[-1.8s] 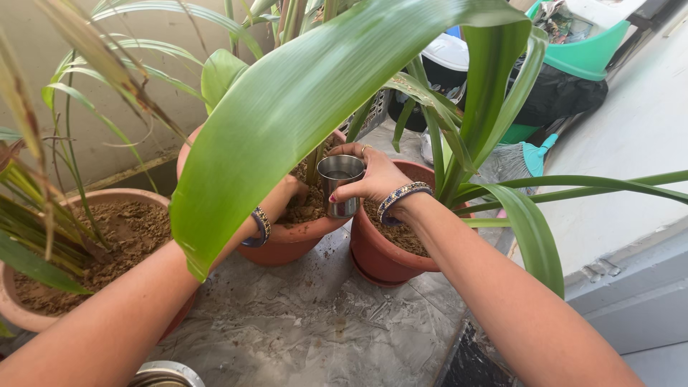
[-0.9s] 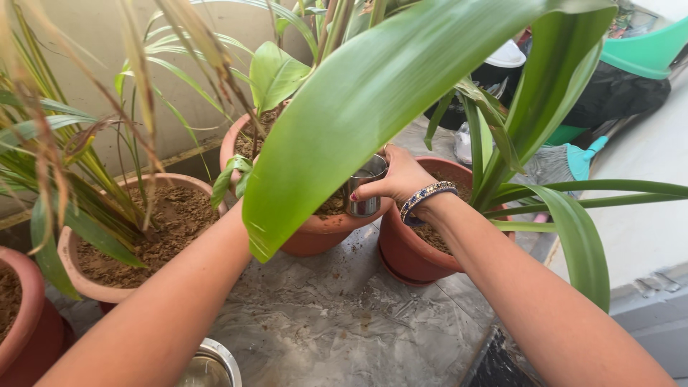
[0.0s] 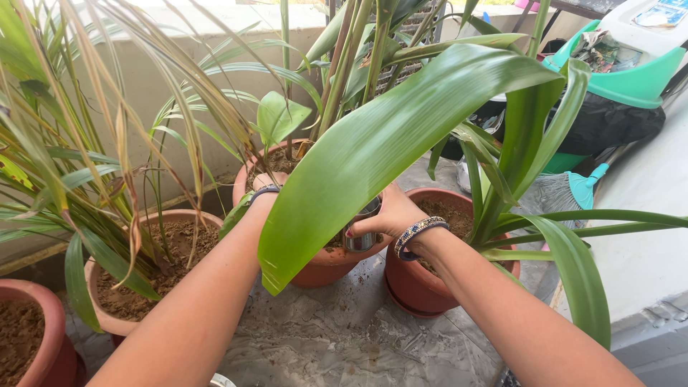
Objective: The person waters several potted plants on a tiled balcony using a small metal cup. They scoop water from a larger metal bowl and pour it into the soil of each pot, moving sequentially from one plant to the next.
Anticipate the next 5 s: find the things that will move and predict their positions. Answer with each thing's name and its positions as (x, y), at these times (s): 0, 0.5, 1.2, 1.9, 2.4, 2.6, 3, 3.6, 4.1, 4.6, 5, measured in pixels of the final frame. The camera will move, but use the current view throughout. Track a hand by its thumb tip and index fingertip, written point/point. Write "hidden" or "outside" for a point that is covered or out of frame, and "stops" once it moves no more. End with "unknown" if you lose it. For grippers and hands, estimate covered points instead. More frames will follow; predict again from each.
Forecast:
small steel cup: (363, 224) (357, 224) (358, 210) (369, 205) (373, 209) (372, 209) (351, 224) (249, 266) (227, 264) (202, 272) (190, 278)
left hand: (333, 200)/(335, 187) (333, 203)/(339, 194) (294, 208)/(295, 205) (318, 217)/(326, 214) (321, 233)/(340, 227) (326, 225)/(344, 219) (315, 238)/(328, 223) (185, 287)/(200, 272) (189, 293)/(207, 281) (182, 289)/(181, 292) (164, 296)/(164, 291)
right hand: (352, 232)/(350, 187) (350, 234)/(349, 191) (353, 226)/(350, 184) (363, 218)/(361, 178) (366, 225)/(363, 182) (366, 226)/(363, 183) (347, 244)/(341, 198) (242, 292)/(236, 237) (218, 287)/(218, 239) (201, 294)/(204, 246) (185, 304)/(198, 250)

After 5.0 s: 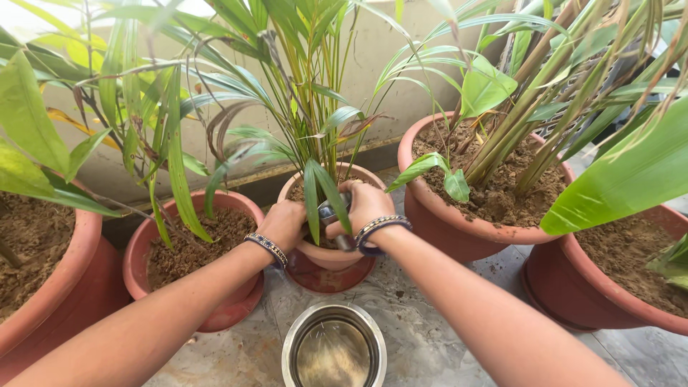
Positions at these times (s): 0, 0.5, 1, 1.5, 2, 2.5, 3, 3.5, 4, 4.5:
small steel cup: (337, 215) (329, 218) (325, 221) (327, 222) (348, 210) (357, 190) (355, 189) (353, 185) (349, 185) (362, 193)
left hand: (304, 225)/(303, 221) (313, 210)/(314, 207) (303, 201)/(305, 194) (310, 210)/(312, 195) (304, 198)/(303, 194) (308, 189)/(311, 189) (313, 166)/(317, 175) (307, 162)/(312, 177) (307, 161)/(312, 175) (300, 196)/(299, 192)
right hand: (333, 236)/(344, 192) (321, 232)/(341, 194) (317, 227)/(347, 199) (318, 229)/(345, 207) (335, 218)/(357, 195) (354, 211)/(369, 174) (358, 209)/(366, 175) (357, 211)/(361, 169) (354, 209)/(354, 169) (361, 214)/(369, 173)

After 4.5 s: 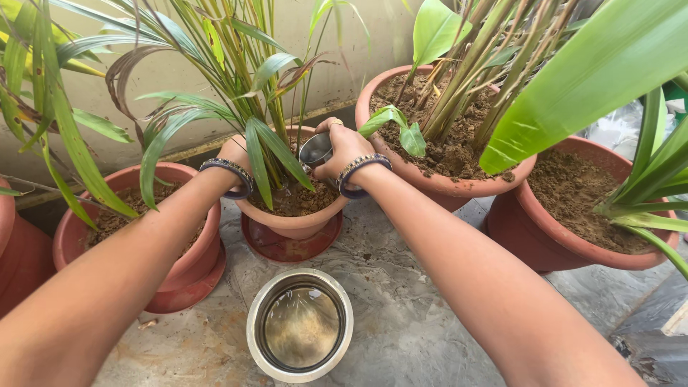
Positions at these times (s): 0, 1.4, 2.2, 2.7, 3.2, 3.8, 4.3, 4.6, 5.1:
small steel cup: (317, 154) (327, 171) (327, 173) (325, 173) (328, 173) (327, 174) (333, 170) (339, 168) (343, 165)
left hand: (256, 165)/(255, 160) (248, 167)/(246, 157) (244, 162)/(244, 158) (260, 143)/(259, 151) (263, 134)/(264, 148) (235, 176)/(235, 173) (248, 178)/(241, 179) (268, 187)/(267, 187) (302, 179)/(308, 177)
right hand: (318, 177)/(323, 131) (316, 190)/(326, 150) (316, 192)/(319, 154) (322, 188)/(320, 157) (321, 189)/(319, 156) (322, 192)/(321, 156) (325, 186)/(326, 152) (333, 182)/(331, 150) (339, 179)/(340, 141)

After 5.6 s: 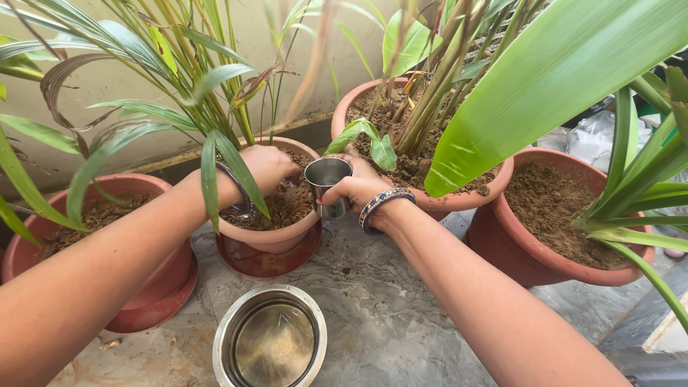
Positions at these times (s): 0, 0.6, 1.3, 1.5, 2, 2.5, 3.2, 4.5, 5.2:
small steel cup: (329, 185) (333, 186) (334, 191) (337, 195) (337, 200) (331, 202) (325, 202) (303, 195) (302, 192)
left hand: (275, 185)/(292, 188) (276, 204)/(285, 205) (290, 195)/(305, 190) (276, 207)/(301, 207) (297, 221)/(312, 206) (267, 204)/(278, 200) (270, 204)/(296, 203) (279, 208)/(289, 197) (284, 211)/(285, 198)
right hand: (324, 200)/(320, 165) (325, 203)/(321, 165) (328, 208)/(325, 170) (331, 211)/(329, 173) (330, 217)/(329, 178) (325, 218)/(324, 180) (317, 219)/(317, 182) (300, 224)/(306, 181) (298, 221)/(308, 171)

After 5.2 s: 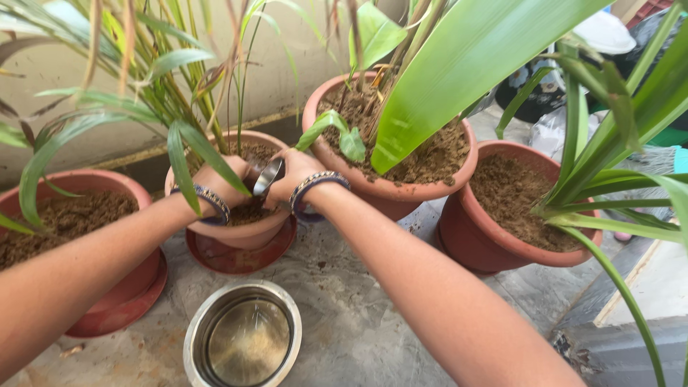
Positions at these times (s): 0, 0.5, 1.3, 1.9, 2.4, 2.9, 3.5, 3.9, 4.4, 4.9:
small steel cup: (272, 180) (272, 179) (304, 183) (303, 188) (301, 189) (302, 191) (300, 191) (287, 192) (280, 184) (289, 180)
left hand: (256, 200)/(257, 187) (251, 192)/(254, 185) (256, 193)/(261, 196) (247, 210)/(270, 211) (205, 198)/(223, 188) (215, 200)/(211, 197) (237, 166)/(245, 175) (230, 191)/(229, 199) (251, 207)/(248, 199) (269, 195)/(275, 182)
right hand: (269, 208)/(278, 159) (267, 206)/(276, 164) (294, 199)/(296, 165) (293, 202)/(293, 171) (292, 203)/(295, 170) (292, 202)/(295, 168) (288, 203)/(292, 171) (276, 205)/(281, 169) (268, 200)/(281, 163) (274, 194)/(285, 156)

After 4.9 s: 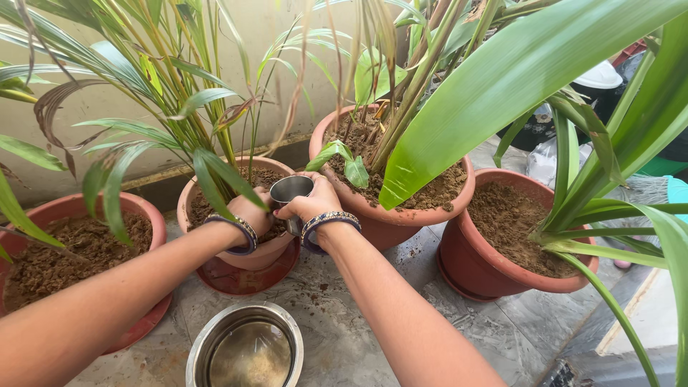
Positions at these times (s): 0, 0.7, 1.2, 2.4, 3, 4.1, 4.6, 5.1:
left hand: (273, 215)/(280, 203) (226, 218)/(252, 219) (209, 221)/(220, 222) (213, 205)/(215, 199) (205, 204)/(202, 198) (260, 208)/(268, 198) (269, 232)/(283, 221) (263, 204)/(269, 202)

